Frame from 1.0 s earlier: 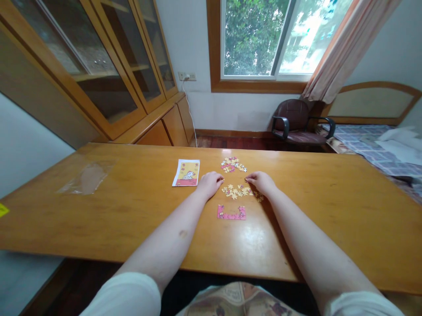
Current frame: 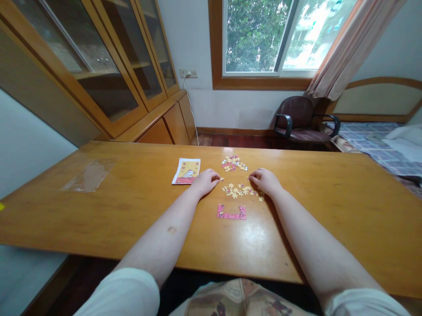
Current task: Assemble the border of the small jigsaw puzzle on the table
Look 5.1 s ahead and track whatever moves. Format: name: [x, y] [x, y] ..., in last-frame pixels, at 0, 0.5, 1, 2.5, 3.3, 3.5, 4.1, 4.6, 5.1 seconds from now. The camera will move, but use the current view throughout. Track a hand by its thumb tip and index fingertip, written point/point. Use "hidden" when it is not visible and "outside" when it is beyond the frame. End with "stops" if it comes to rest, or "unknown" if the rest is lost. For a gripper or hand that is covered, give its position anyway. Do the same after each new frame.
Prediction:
yellow puzzle edge piece: [235, 195] [235, 195] [235, 195] [235, 195] [230, 199] [229, 200] [227, 199] stops
left hand: [217, 181]/[219, 181] [218, 180]/[220, 181] [218, 179]/[220, 180] [217, 201]/[219, 204] [224, 200]/[232, 198] [224, 199]/[229, 199] [223, 200]/[230, 200] [220, 196]/[224, 197] [221, 199]/[223, 198]
right hand: [251, 177]/[250, 178] [250, 178]/[250, 179] [236, 196]/[236, 197] [240, 193]/[237, 194] [239, 190]/[235, 190] [240, 189]/[236, 189] [243, 187]/[236, 188] [241, 187]/[239, 188] [229, 201]/[230, 200]

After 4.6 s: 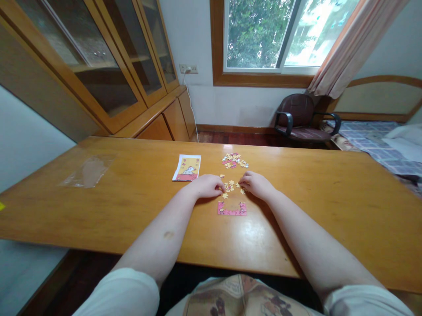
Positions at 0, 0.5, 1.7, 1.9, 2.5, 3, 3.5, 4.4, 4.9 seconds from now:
left hand: [221, 193]/[225, 194] [222, 196]/[224, 195] [219, 195]/[220, 195] [217, 196]/[218, 197] [218, 196]/[214, 199] [219, 198]/[213, 200] [219, 198]/[214, 201] [216, 198]/[216, 200] [217, 197]/[217, 198]
right hand: [241, 184]/[239, 184] [229, 198]/[230, 197] [226, 196]/[224, 196] [225, 196]/[224, 196] [224, 195]/[224, 197] [225, 195]/[225, 197] [222, 226]/[221, 206] stops

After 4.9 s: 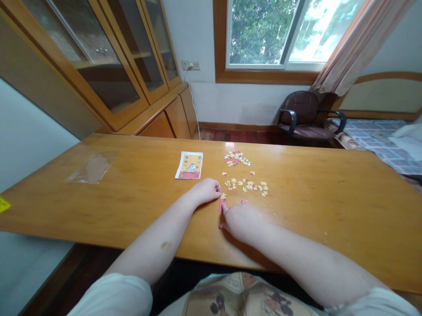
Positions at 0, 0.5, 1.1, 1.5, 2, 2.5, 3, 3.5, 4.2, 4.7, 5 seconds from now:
pink partly assembled puzzle border: [222, 205] [222, 205] [222, 205] [222, 205] [222, 205] [234, 210] [233, 209] stops
yellow puzzle edge piece: hidden hidden hidden hidden hidden [240, 183] [240, 183] [240, 184] [242, 187] [242, 196] [242, 196]
left hand: [219, 195]/[219, 196] [218, 195]/[218, 196] [222, 196]/[224, 195] [219, 194]/[222, 195] [223, 207]/[223, 190] [222, 212]/[220, 195] [221, 211]/[219, 195] [250, 232]/[247, 208] [251, 227]/[244, 201] stops
right hand: [222, 225]/[222, 201] [221, 226]/[222, 202] [223, 218]/[223, 205] [230, 212]/[227, 208] [249, 205]/[247, 194] [251, 215]/[248, 202] [251, 214]/[246, 202] [241, 184]/[240, 181] [243, 186]/[245, 186] [244, 196]/[244, 196] [245, 197]/[243, 196]

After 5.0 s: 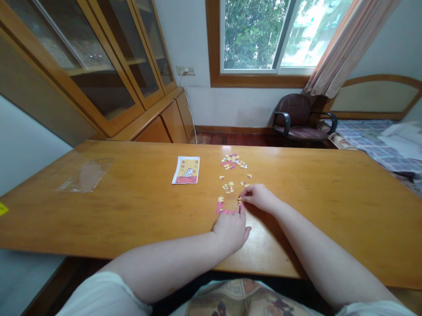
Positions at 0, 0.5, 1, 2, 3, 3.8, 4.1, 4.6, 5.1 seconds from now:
left hand: [250, 229]/[242, 206] [249, 229]/[242, 207] [249, 227]/[242, 206] [220, 217]/[218, 197] [220, 212]/[216, 196] [223, 198]/[230, 193] [220, 195]/[225, 193] [218, 191]/[224, 190] [217, 191]/[225, 191]
right hand: [243, 199]/[241, 199] [243, 200]/[241, 200] [243, 200]/[241, 200] [245, 217]/[244, 201] [245, 212]/[243, 202] [262, 185]/[259, 186] [260, 184]/[259, 186] [250, 194]/[246, 195] [249, 193]/[245, 193]

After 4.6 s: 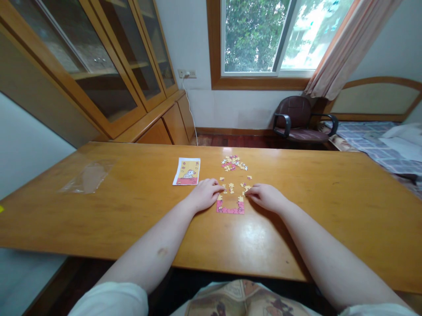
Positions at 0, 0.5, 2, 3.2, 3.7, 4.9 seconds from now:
left hand: [219, 192]/[224, 191] [217, 192]/[225, 192] [230, 198]/[230, 196] [217, 182]/[218, 181] [223, 187]/[220, 184] [227, 188]/[225, 186]
right hand: [250, 196]/[246, 197] [249, 194]/[245, 195] [245, 194]/[242, 195] [245, 188]/[244, 188] [233, 185]/[235, 185] [238, 186]/[241, 187]

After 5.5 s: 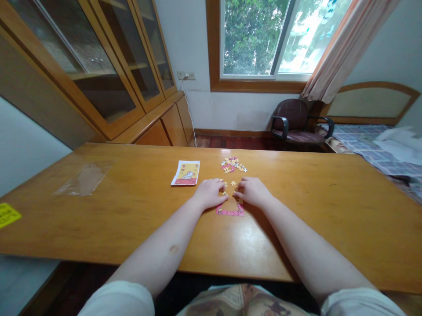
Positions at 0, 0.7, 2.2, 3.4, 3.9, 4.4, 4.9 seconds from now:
yellow patterned puzzle piece: [226, 195] [221, 192] stops
left hand: [227, 197]/[223, 192] [219, 192]/[221, 191] [215, 188]/[221, 182] [214, 185]/[219, 182] [215, 185]/[219, 185] [217, 190]/[217, 188] [216, 188]/[219, 183]
right hand: [235, 193]/[239, 191] [254, 180]/[254, 181] [245, 189]/[246, 188] [229, 195]/[229, 184] [229, 194]/[229, 186] [230, 193]/[229, 186] [258, 177]/[257, 178]

